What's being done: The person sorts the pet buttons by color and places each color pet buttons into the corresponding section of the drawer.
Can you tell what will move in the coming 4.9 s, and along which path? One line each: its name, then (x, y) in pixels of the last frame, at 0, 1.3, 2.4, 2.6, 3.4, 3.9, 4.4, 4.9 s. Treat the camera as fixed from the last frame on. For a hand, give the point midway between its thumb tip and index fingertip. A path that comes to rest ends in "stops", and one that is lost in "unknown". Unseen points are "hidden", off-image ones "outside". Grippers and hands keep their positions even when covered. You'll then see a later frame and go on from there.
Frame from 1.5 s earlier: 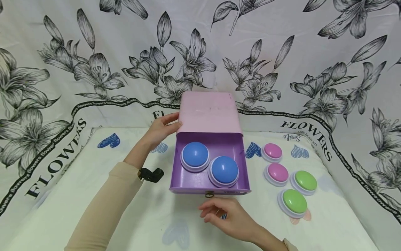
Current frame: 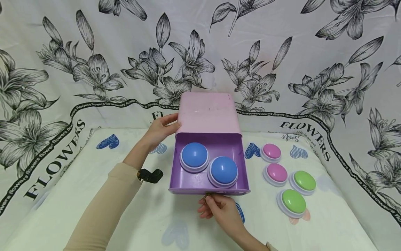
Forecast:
purple plastic drawer: (209, 166) (209, 165) (210, 156) (210, 154) (210, 147) (209, 142) (209, 139) (209, 138)
right hand: (198, 202) (198, 198) (201, 176) (200, 172) (199, 159) (199, 151) (199, 147) (198, 145)

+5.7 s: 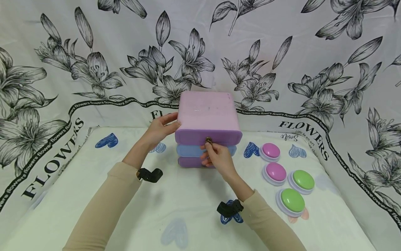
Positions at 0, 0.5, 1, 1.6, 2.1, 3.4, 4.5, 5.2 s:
blue plastic drawer: (204, 151) (204, 151) (204, 151) (206, 150) (206, 151) (206, 152) (207, 157) (208, 160)
right hand: (199, 146) (207, 156) (203, 159) (197, 157) (197, 158) (197, 160) (199, 171) (200, 178)

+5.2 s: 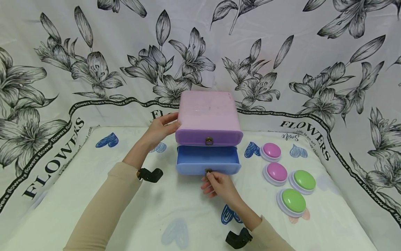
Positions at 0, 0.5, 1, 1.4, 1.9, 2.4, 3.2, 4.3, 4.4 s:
blue plastic drawer: (208, 160) (208, 163) (208, 166) (208, 169) (207, 172) (207, 174) stops
right hand: (200, 178) (200, 184) (201, 192) (200, 198) (200, 205) (200, 210) (200, 214) stops

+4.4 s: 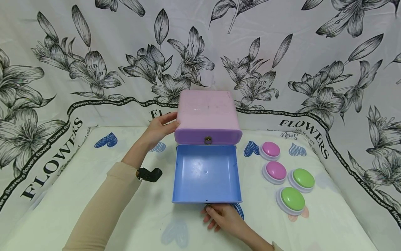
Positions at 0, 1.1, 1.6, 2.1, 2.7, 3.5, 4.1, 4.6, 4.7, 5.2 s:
green pet button: (291, 200) (291, 200) (291, 200) (291, 200) (291, 200) (291, 200) (289, 191) (275, 177) (271, 174) (245, 167)
right hand: (199, 214) (232, 213) (259, 190) (294, 185) (293, 193) (290, 198) (288, 188) (271, 173) (267, 172) (240, 165)

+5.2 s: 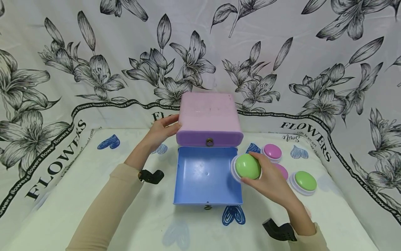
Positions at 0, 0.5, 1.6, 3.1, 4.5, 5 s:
green pet button: (246, 168) (218, 170) (192, 178) stops
right hand: (242, 167) (212, 170) (185, 178) (190, 173) (288, 155) (304, 166)

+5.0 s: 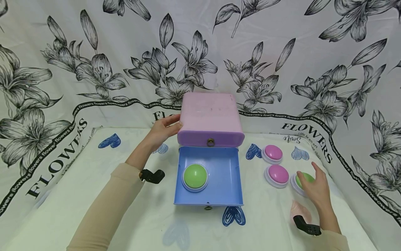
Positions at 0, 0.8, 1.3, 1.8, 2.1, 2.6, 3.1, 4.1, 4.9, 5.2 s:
green pet button: (304, 183) (304, 183) (305, 182) (302, 173) (294, 167) (275, 161) (251, 163) (220, 168) stops
right hand: (305, 167) (305, 181) (306, 181) (302, 170) (294, 163) (272, 160) (247, 162) (215, 167) stops

